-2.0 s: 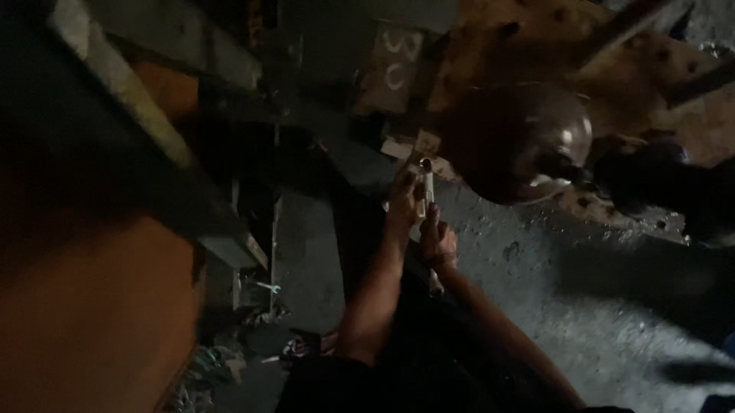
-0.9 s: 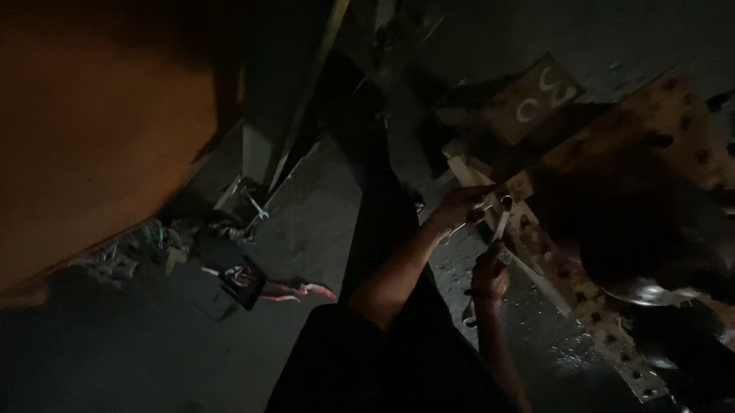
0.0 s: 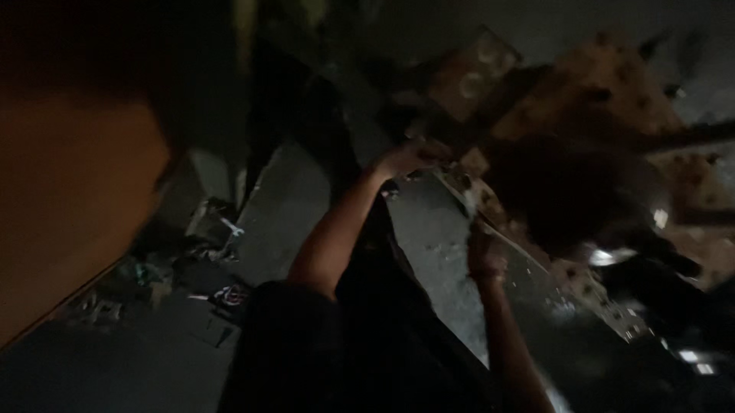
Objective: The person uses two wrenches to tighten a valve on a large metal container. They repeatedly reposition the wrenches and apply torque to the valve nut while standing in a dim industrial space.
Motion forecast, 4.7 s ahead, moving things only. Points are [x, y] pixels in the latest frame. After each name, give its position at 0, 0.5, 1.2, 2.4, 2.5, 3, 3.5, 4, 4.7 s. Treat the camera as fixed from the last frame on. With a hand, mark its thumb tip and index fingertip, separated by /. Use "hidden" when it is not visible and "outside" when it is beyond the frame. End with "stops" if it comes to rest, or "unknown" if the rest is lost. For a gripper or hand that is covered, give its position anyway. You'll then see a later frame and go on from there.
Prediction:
long silver ring wrench: [474, 229] [443, 241] [460, 228] [397, 242] [408, 249] [462, 239] [399, 246] [422, 256] [437, 258]
short silver open-end wrench: [419, 174] [424, 199] [403, 184] [425, 221] [416, 215] [392, 174] [423, 231] [427, 216] [402, 212]
left hand: [445, 160]/[461, 157] [442, 180]/[455, 176] [435, 186]/[442, 190] [423, 204]/[428, 206] [429, 194]/[431, 199] [419, 177]/[429, 174] [434, 200]/[443, 188] [433, 193]/[451, 183] [429, 195]/[437, 196]
right hand: [477, 226]/[481, 235] [448, 229]/[432, 258] [472, 250]/[495, 257] [388, 232]/[417, 215] [412, 235]/[429, 217] [448, 238]/[464, 240] [423, 229]/[391, 245] [421, 239]/[422, 250] [436, 254]/[450, 257]

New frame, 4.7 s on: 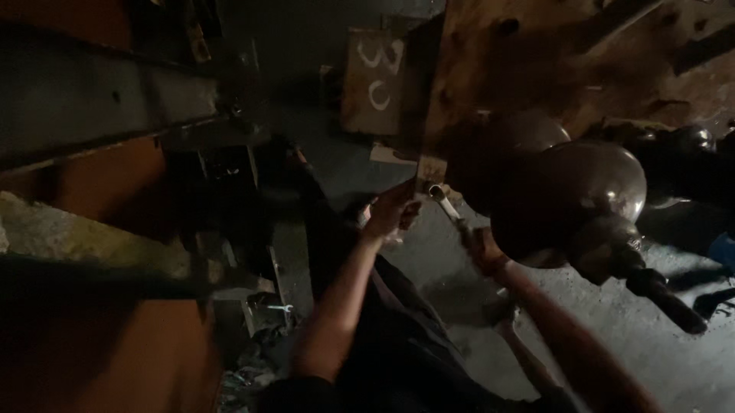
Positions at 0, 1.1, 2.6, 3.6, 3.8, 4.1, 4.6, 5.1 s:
long silver ring wrench: [464, 231] [436, 248] [405, 252] [466, 213] [438, 216] [402, 242] [402, 255] [453, 242]
short silver open-end wrench: [405, 218] [427, 216] [423, 222] [353, 207] [353, 219] [382, 228] [407, 225] [435, 219]
left hand: [418, 189]/[427, 180] [425, 192]/[430, 182] [410, 205]/[416, 188] [372, 182]/[381, 164] [363, 180]/[384, 188] [365, 188]/[381, 179] [392, 207]/[402, 198] [424, 191]/[434, 181]
right hand: [461, 229]/[475, 221] [430, 232]/[411, 247] [406, 240]/[414, 218] [460, 216]/[467, 222] [441, 223]/[445, 238] [398, 242]/[396, 224] [395, 246]/[409, 219] [450, 241]/[454, 227]

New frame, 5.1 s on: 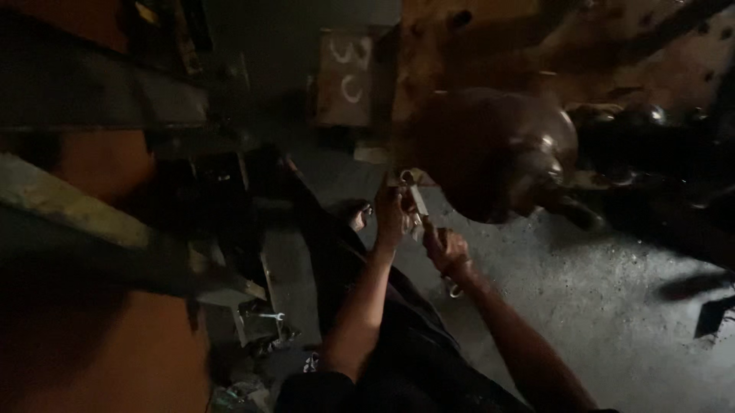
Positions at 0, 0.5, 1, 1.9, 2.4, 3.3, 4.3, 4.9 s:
long silver ring wrench: [428, 229] [443, 224] [441, 215] [430, 236] [458, 198] [426, 236] [418, 237] [426, 236]
short silver open-end wrench: [408, 206] [400, 212] [358, 200] [398, 209] [369, 188] [401, 211] [393, 214] [394, 201]
left hand: [395, 178]/[405, 169] [394, 183]/[393, 168] [370, 177]/[382, 172] [397, 179]/[398, 162] [382, 176]/[389, 173] [399, 181]/[402, 162] [387, 182]/[396, 166] [394, 174]/[402, 158]
right hand: [426, 230]/[426, 213] [445, 226]/[441, 207] [448, 223]/[444, 207] [424, 225]/[425, 249] [473, 194]/[464, 176] [418, 232]/[422, 238] [418, 230]/[414, 248] [424, 230]/[422, 261]

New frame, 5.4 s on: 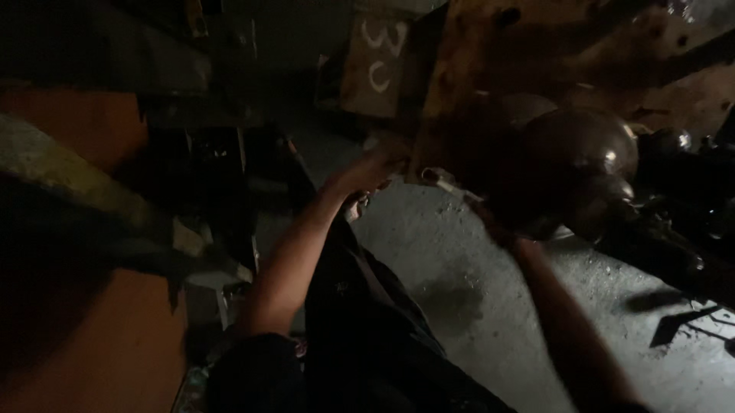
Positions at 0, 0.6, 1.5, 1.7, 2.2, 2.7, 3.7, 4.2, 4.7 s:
long silver ring wrench: [473, 200] [419, 232] [456, 211] [443, 228] [416, 239] [429, 237] [463, 234] [451, 188] [439, 234]
short silver open-end wrench: [379, 184] [414, 202] [377, 193] [376, 203] [415, 208] [432, 206] [407, 209] [381, 188] [410, 205]
left hand: [402, 165]/[406, 165] [414, 178]/[413, 155] [398, 169]/[402, 173] [386, 184]/[397, 168] [416, 175]/[417, 156] [418, 177]/[421, 156] [407, 191]/[406, 222] [397, 170]/[399, 177] [409, 183]/[416, 172]
right hand: [484, 198]/[485, 176] [423, 219]/[408, 250] [459, 209]/[466, 235] [434, 234]/[434, 220] [423, 218]/[408, 252] [426, 224]/[426, 229] [461, 254]/[478, 259] [511, 206]/[519, 196] [441, 251]/[438, 255]

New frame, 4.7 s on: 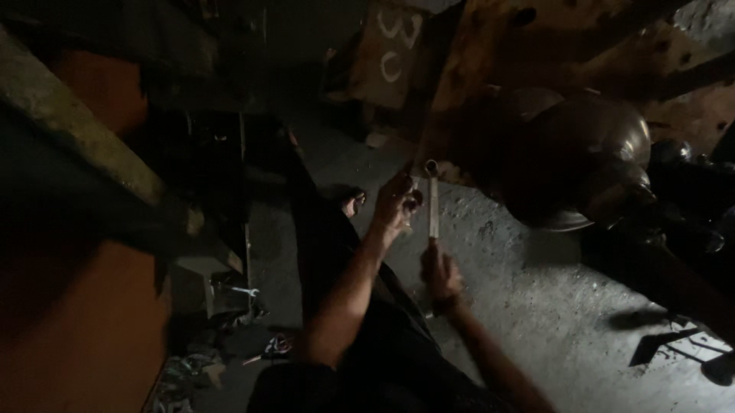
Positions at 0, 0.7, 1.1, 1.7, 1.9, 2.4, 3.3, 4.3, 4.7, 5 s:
long silver ring wrench: [434, 233] [424, 237] [464, 236] [458, 226] [427, 237] [423, 237] [428, 240] [450, 190] [413, 239] [392, 228]
short silver open-end wrench: [408, 201] [418, 203] [382, 200] [371, 181] [404, 199] [428, 201] [428, 211] [376, 165] [400, 204] [402, 213]
left hand: [408, 178]/[416, 168] [419, 182]/[430, 181] [402, 193]/[391, 214] [369, 166]/[393, 158] [409, 178]/[412, 168] [417, 174]/[418, 161] [423, 183]/[419, 172] [388, 164]/[395, 151] [395, 185]/[394, 176] [394, 197]/[398, 185]
right hand: [436, 250]/[431, 255] [403, 263]/[415, 269] [468, 247]/[474, 247] [467, 245]/[461, 228] [427, 256]/[416, 270] [406, 277]/[423, 259] [429, 258]/[418, 282] [508, 219]/[519, 207] [404, 263]/[416, 249] [379, 253]/[394, 231]

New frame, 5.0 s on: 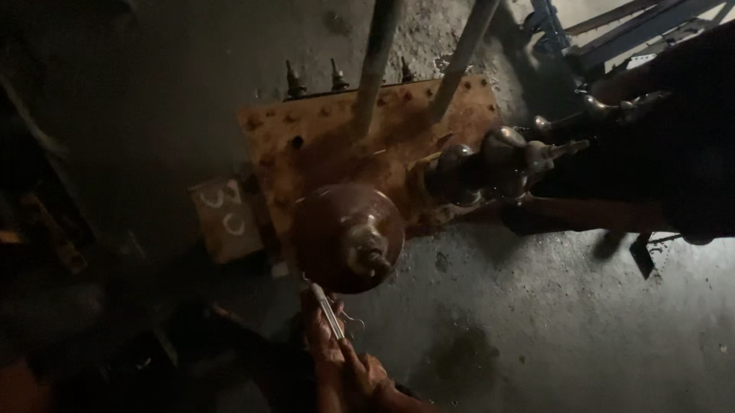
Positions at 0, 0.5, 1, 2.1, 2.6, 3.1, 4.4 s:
long silver ring wrench: [336, 330] [361, 324] [355, 270] [337, 267] [360, 318] [378, 275] [370, 311]
short silver open-end wrench: [339, 311] [331, 311] [279, 305] [282, 293] [327, 299] [290, 305] [320, 294]
left hand: [322, 303]/[321, 290] [321, 287]/[321, 274] [289, 287]/[293, 273] [290, 283]/[295, 282] [315, 281]/[309, 266] [286, 279]/[293, 276] [304, 260]/[317, 270]
right hand: [342, 360]/[339, 332] [373, 351]/[366, 324] [405, 260]/[396, 237] [413, 234]/[405, 219] [370, 350]/[364, 321] [406, 278]/[397, 254] [376, 329]/[367, 306]

